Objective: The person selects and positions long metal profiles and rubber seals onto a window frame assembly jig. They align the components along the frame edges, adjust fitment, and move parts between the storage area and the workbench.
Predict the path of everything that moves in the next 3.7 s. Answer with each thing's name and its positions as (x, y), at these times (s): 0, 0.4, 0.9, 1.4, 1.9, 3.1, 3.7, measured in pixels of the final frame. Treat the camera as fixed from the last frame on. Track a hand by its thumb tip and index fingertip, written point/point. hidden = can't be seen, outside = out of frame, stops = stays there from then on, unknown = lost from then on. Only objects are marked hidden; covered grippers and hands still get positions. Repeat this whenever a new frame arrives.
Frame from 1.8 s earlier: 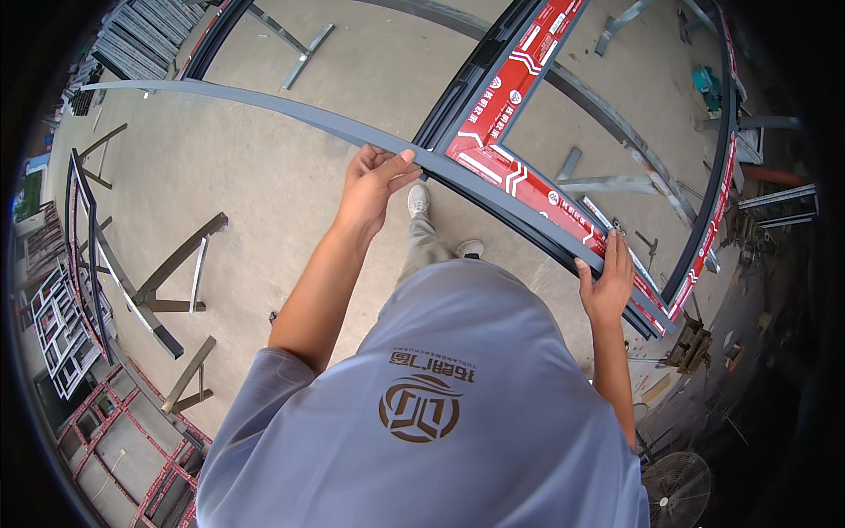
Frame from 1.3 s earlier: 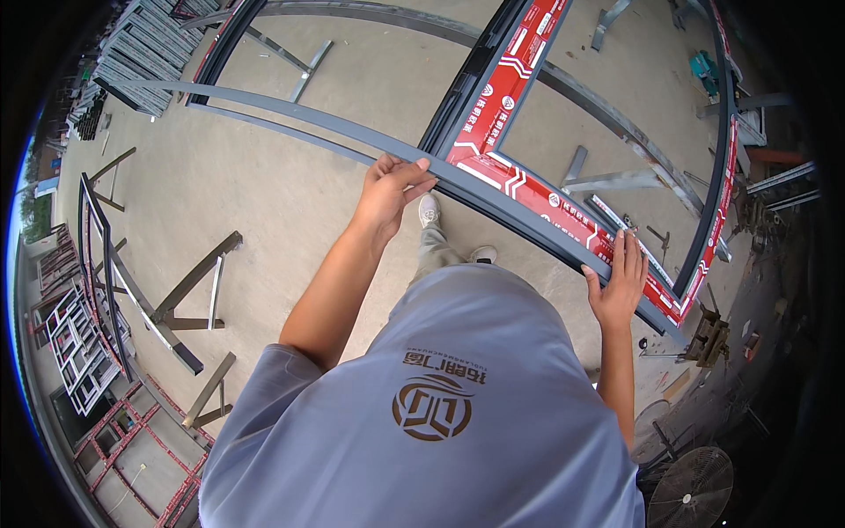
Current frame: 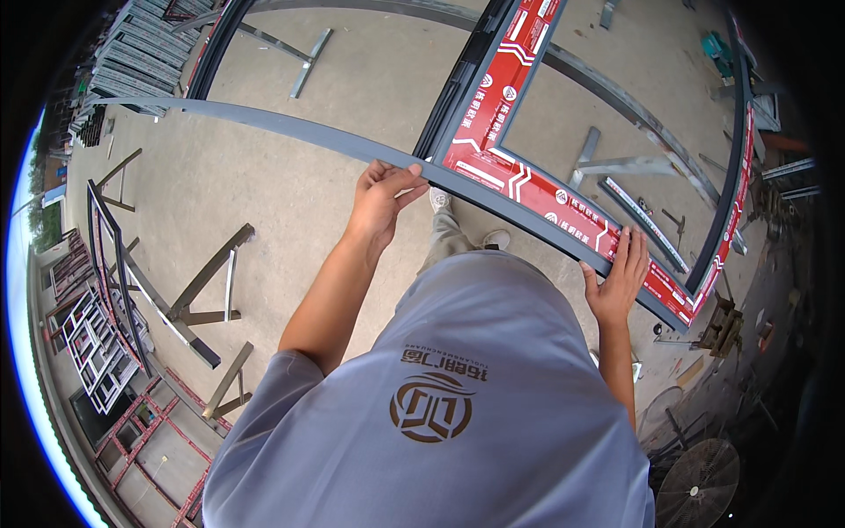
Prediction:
long gray metal profile strip: (385, 154) (387, 153) (384, 150) (388, 159) (397, 166) (328, 261) (298, 278)
left hand: (415, 167)/(410, 165) (416, 165)/(411, 165) (418, 162)/(412, 163) (428, 176)/(423, 167) (430, 176)/(431, 170) (363, 174)/(369, 154) (358, 178)/(367, 155)
right hand: (586, 260)/(629, 229) (586, 258)/(629, 227) (586, 261)/(628, 219) (595, 266)/(630, 221) (598, 270)/(631, 225) (605, 284)/(647, 243) (610, 295)/(651, 249)

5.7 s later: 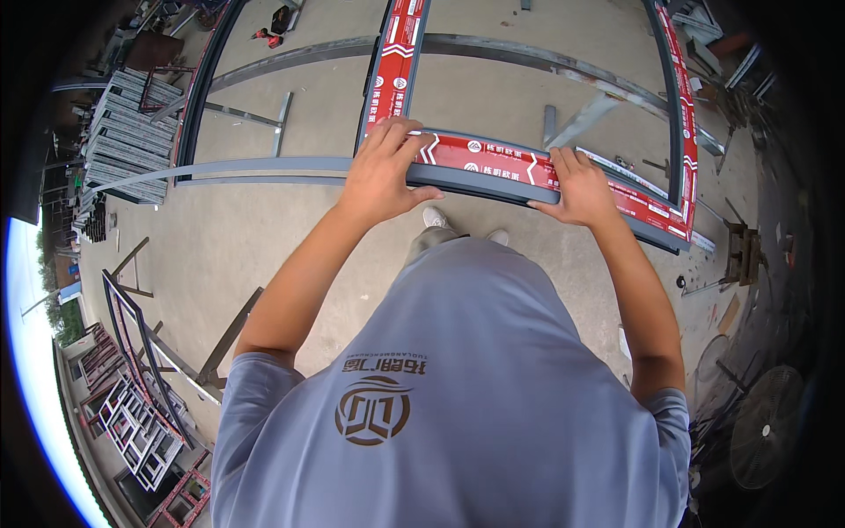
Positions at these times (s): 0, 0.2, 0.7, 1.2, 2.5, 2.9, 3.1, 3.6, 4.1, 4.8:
long gray metal profile strip: (341, 165) (364, 167) (346, 166) (342, 165) (350, 165) (344, 165) (342, 165) (343, 165) stops
left hand: (433, 185)/(432, 138) (448, 186)/(478, 129) (435, 181)/(470, 131) stops
right hand: (539, 203)/(555, 151) (534, 203)/(554, 158) (526, 201)/(545, 156) (536, 206)/(556, 154) (621, 229)/(643, 186) stops

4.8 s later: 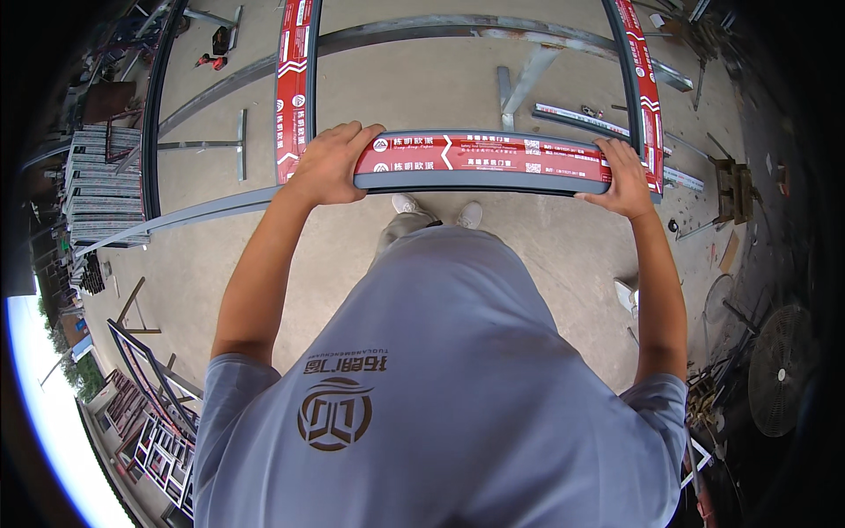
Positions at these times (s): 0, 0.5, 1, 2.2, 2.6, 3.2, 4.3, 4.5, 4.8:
long gray metal profile strip: (272, 195) (275, 196) (275, 196) (259, 205) (258, 207) (276, 204) (302, 224) (283, 224) (275, 217)
left hand: (359, 185)/(380, 131) (362, 181)/(382, 131) (361, 182)/(381, 130) (350, 188)/(376, 129) (350, 187)/(375, 128) (344, 187)/(385, 144) (283, 216)/(278, 213) (284, 209)/(269, 214) (289, 202)/(259, 214)
right hand: (583, 194)/(598, 140) (585, 194)/(599, 142) (586, 194)/(599, 141) (573, 192)/(594, 139) (565, 191)/(593, 144) (572, 191)/(594, 157) (630, 204)/(646, 223) (652, 211)/(664, 229) (665, 210)/(676, 223)

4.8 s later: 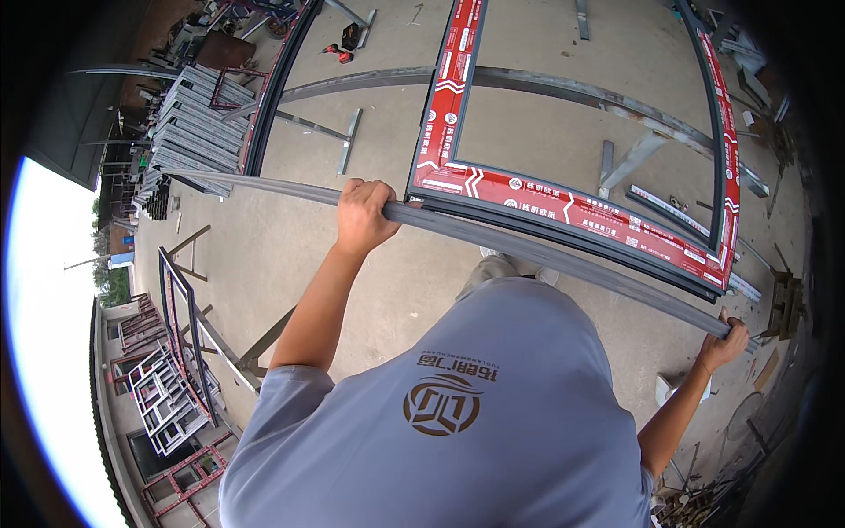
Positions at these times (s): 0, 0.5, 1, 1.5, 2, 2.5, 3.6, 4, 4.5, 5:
long gray metal profile strip: (399, 213) (397, 205) (363, 208) (361, 213) (383, 206) (395, 205) (397, 217) (391, 229) (311, 236) (331, 249)
left hand: (416, 205)/(387, 204) (419, 193)/(381, 200) (386, 185)/(342, 207) (383, 188)/(338, 213) (386, 206)/(373, 199) (398, 218)/(393, 195) (414, 235)/(390, 212) (407, 247)/(388, 227) (323, 255)/(294, 238) (333, 263)/(315, 249)
right hand: (724, 307)/(730, 321) (721, 306)/(737, 305) (744, 311)/(751, 326) (742, 318)/(749, 331) (710, 314)/(735, 315) (711, 321)/(737, 311) (712, 316)/(733, 325) (686, 318)/(715, 317) (655, 315)/(675, 305) (585, 344)/(625, 329)

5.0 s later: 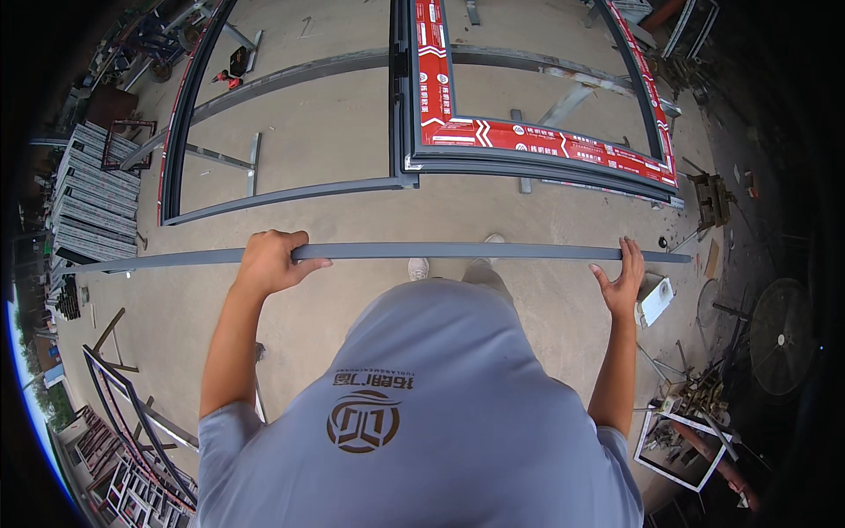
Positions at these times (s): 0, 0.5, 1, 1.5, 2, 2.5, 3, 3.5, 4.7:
long gray metal profile strip: (317, 251) (369, 272) (418, 307) (460, 322) (482, 318) (569, 301) (610, 320) (625, 392) (630, 482)
left hand: (328, 265)/(297, 257) (381, 287)/(351, 276) (425, 323)/(391, 309) (448, 336)/(416, 326) (489, 329)/(460, 327) (570, 305)/(552, 305) (608, 321)/(596, 316) (621, 399)/(617, 387) (625, 486)/(627, 481)
right hand: (594, 267)/(624, 239) (581, 327)/(616, 309) (605, 353)/(620, 360) (542, 364)/(548, 358) (520, 389)/(521, 386) (531, 438)/(528, 440) (498, 429)/(488, 427) (500, 463)/(490, 461) (524, 498)/(519, 494)

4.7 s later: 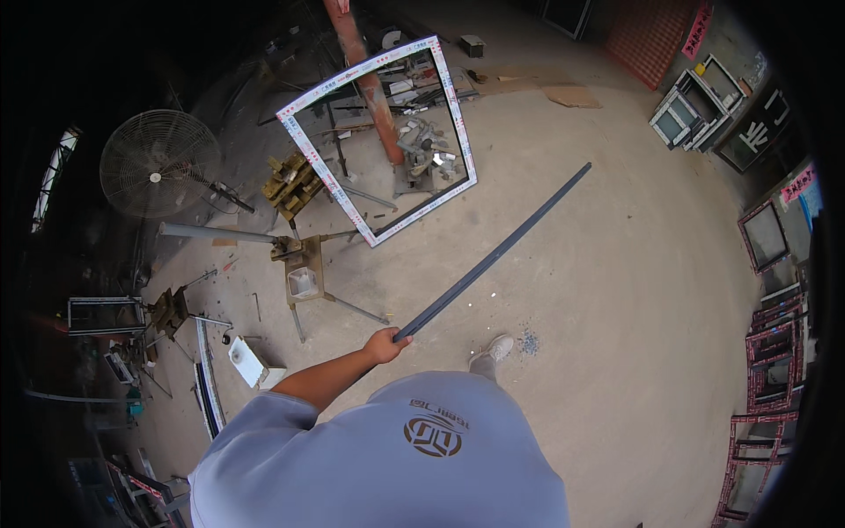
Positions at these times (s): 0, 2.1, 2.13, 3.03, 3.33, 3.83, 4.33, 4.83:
long gray metal profile strip: (400, 335) (480, 50) (477, 48) (475, 29) (463, 22) (461, 8) (450, 4) outside
left hand: (411, 339)/(398, 347) (486, 50)/(480, 55) (484, 48)/(478, 53) (479, 28)/(476, 32) (467, 20)/(465, 25) (465, 6)/(464, 10) (453, 2)/(452, 5) outside/(437, 0)
right hand: (501, 461)/(503, 460) (583, 85)/(586, 93) (583, 84)/(587, 92) (551, 33)/(553, 37) (532, 33)/(536, 37) (511, 19)/(513, 22) (464, 2)/(464, 5) outside

